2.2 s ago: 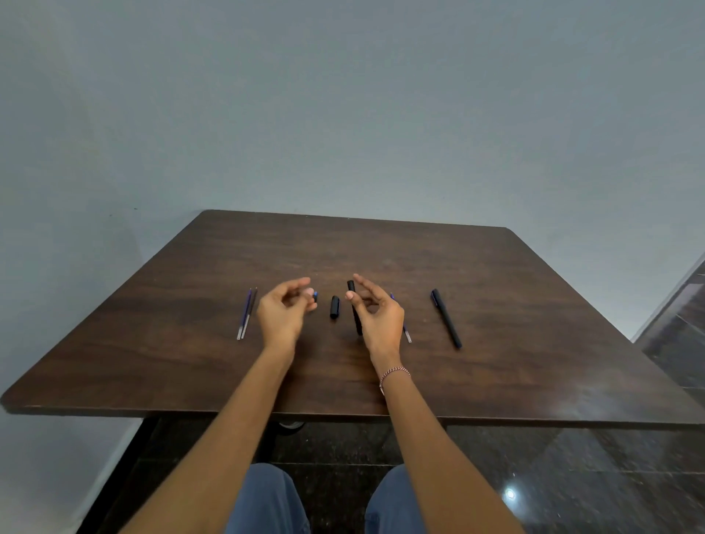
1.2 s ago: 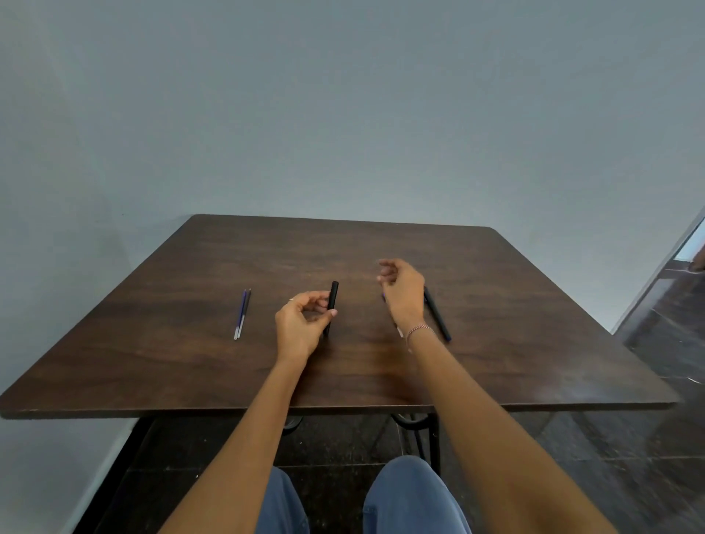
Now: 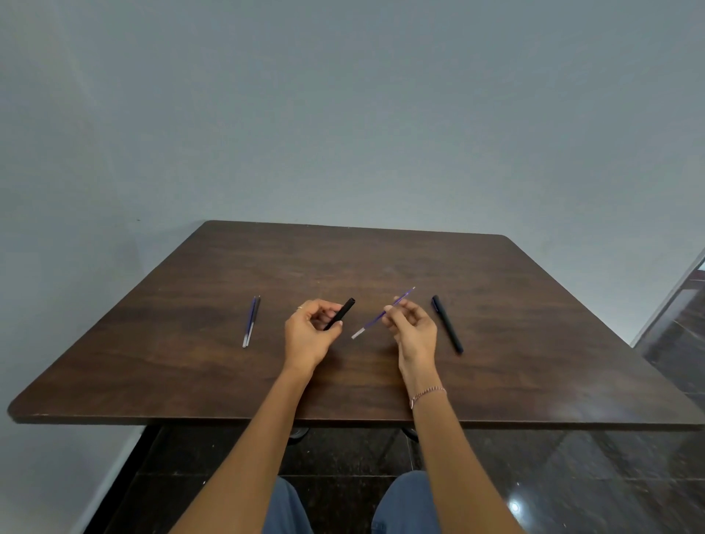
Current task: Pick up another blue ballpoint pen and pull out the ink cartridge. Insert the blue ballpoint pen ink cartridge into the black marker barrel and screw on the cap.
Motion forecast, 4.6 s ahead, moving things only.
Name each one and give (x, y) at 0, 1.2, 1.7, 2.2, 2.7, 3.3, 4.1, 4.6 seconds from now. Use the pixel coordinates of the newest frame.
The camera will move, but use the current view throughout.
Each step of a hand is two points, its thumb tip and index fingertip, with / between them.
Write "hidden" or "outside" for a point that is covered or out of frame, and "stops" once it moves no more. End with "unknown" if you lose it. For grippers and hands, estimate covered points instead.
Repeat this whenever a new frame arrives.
black pen barrel: (338, 315) (344, 323) (345, 319) (336, 313) (307, 307) (303, 304) (302, 302) (323, 311)
blue ink cartridge: (383, 313) (382, 301) (373, 301) (353, 290) (309, 279) (302, 276) (301, 275) (338, 284)
blue and black pen tip section: (316, 307) (316, 307) (316, 307) (316, 307) (316, 307) (316, 307) (341, 290) (358, 278)
left hand: (340, 326)/(342, 308) (345, 333)/(351, 315) (345, 329)/(349, 312) (337, 319)/(336, 301) (311, 314)/(302, 298) (309, 313)/(300, 298) (309, 312)/(297, 296) (326, 319)/(324, 303)
right hand: (385, 308)/(393, 301) (381, 299)/(384, 296) (371, 297)/(365, 302) (372, 300)/(369, 293) (369, 307)/(366, 301) (328, 289)/(320, 289) (312, 299)/(318, 302) (352, 288)/(361, 286)

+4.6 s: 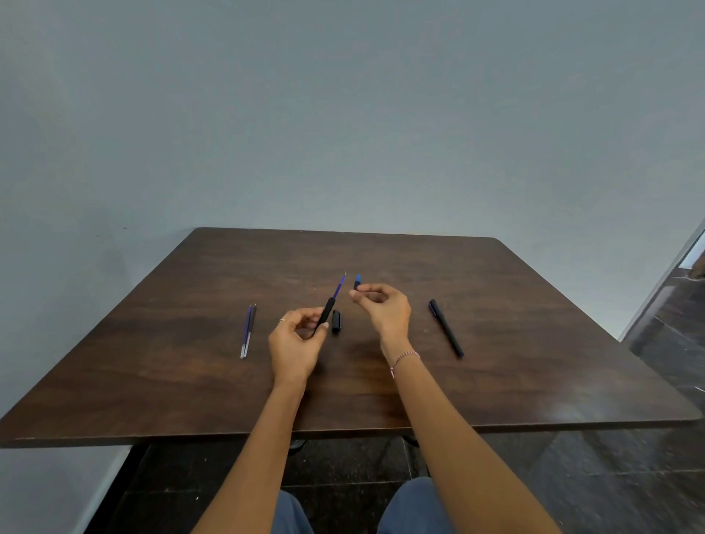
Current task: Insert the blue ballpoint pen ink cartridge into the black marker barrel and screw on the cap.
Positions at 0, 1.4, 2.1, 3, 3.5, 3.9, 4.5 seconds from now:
black pen barrel: (323, 318) (343, 330) stops
blue ink cartridge: (337, 291) (366, 308) (361, 311) hidden hidden hidden hidden
blue and black pen tip section: (357, 284) (397, 288) (384, 291) (366, 299) stops
left hand: (326, 326)/(324, 310) (341, 335)/(344, 323) stops
right hand: (351, 294)/(360, 291) (393, 290)/(408, 279) (380, 294)/(393, 280) (362, 303)/(370, 289) (358, 304)/(368, 295) (366, 301)/(374, 275) (363, 305)/(365, 287)

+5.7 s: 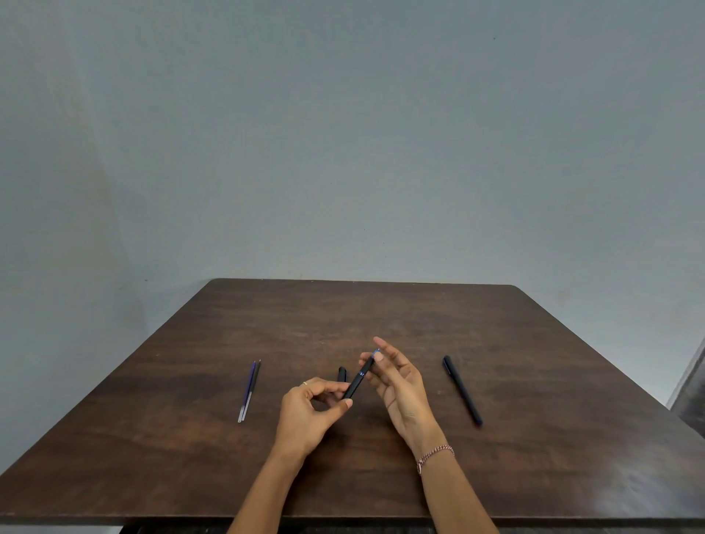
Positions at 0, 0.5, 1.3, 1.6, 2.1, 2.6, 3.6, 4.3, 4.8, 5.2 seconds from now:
black pen barrel: (350, 391) (352, 391) (351, 392) (351, 392) (351, 392) (350, 392) (352, 395) (327, 388) stops
blue and black pen tip section: (370, 362) (372, 363) (370, 363) (370, 363) (371, 363) (369, 362) (373, 366) (333, 339) stops
left hand: (350, 404)/(351, 387) (350, 403)/(352, 387) (350, 404)/(350, 386) (350, 405)/(351, 387) (351, 405)/(351, 388) (349, 404)/(350, 387) (352, 405)/(352, 389) (331, 385)/(326, 372) stops
right hand: (373, 358)/(374, 339) (371, 360)/(371, 341) (375, 357)/(367, 349) (374, 360)/(369, 344) (367, 367)/(369, 345) (372, 362)/(366, 346) (372, 366)/(374, 354) (352, 374)/(344, 355) (334, 387)/(336, 373) (346, 383)/(352, 375)

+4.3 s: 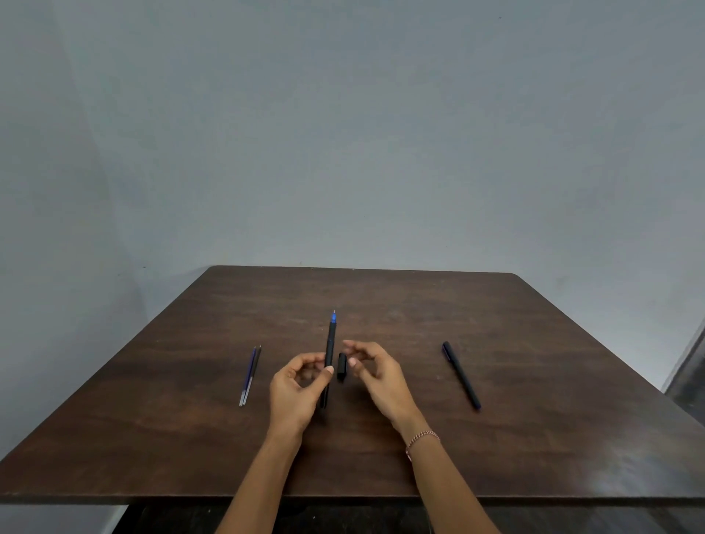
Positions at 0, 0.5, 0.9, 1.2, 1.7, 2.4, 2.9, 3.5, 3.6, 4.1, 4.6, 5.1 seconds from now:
black pen barrel: (327, 372) (326, 373) (328, 375) (330, 376) (338, 386) (343, 381) (341, 382) (338, 380) (338, 381) (343, 378) (375, 367) (372, 373)
blue and black pen tip section: (333, 325) (329, 327) (335, 328) (338, 331) (352, 340) (367, 349) (371, 355) hidden hidden hidden hidden hidden
black and blue pen cap: (342, 367) (342, 365) (353, 368) (360, 365) (371, 350) (390, 337) (396, 336) (373, 343) (373, 343) (378, 339) (408, 339) (395, 335)
left hand: (331, 369)/(326, 357) (328, 369)/(323, 358) (332, 371)/(327, 360) (334, 374)/(330, 362) (344, 383)/(341, 369) (346, 389)/(345, 371) (345, 391)/(346, 373) (345, 390)/(345, 368) (344, 389)/(345, 369) (347, 388)/(347, 368) (357, 397)/(358, 378) (364, 406)/(362, 388)
right hand: (351, 359)/(344, 340) (334, 371)/(336, 358) (346, 368)/(352, 360) (360, 364)/(364, 360) (367, 352)/(380, 332) (386, 335)/(400, 322) (392, 334)/(406, 324) (368, 343)/(378, 329) (364, 346)/(376, 328) (360, 354)/(382, 325) (393, 342)/(414, 326) (373, 341)/(398, 320)

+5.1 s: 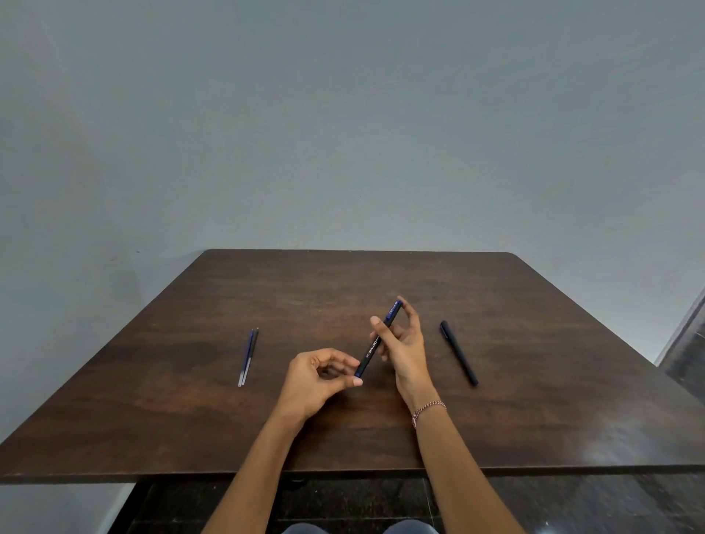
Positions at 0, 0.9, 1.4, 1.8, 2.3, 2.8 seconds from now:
black pen barrel: (370, 351) (372, 358) (369, 355) (369, 359) (408, 345) (449, 358)
black and blue pen cap: (392, 313) (392, 320) (388, 316) (381, 316) (410, 310) (437, 323)
left hand: (362, 383)/(360, 365) (364, 387)/(359, 375) (362, 388)/(356, 374) (364, 397)/(359, 380) (417, 374)/(399, 361) (463, 379)/(420, 336)
right hand: (371, 319)/(395, 298) (369, 334)/(392, 310) (383, 313)/(389, 303) (391, 310)/(379, 306) (422, 286)/(414, 303) (453, 297)/(432, 314)

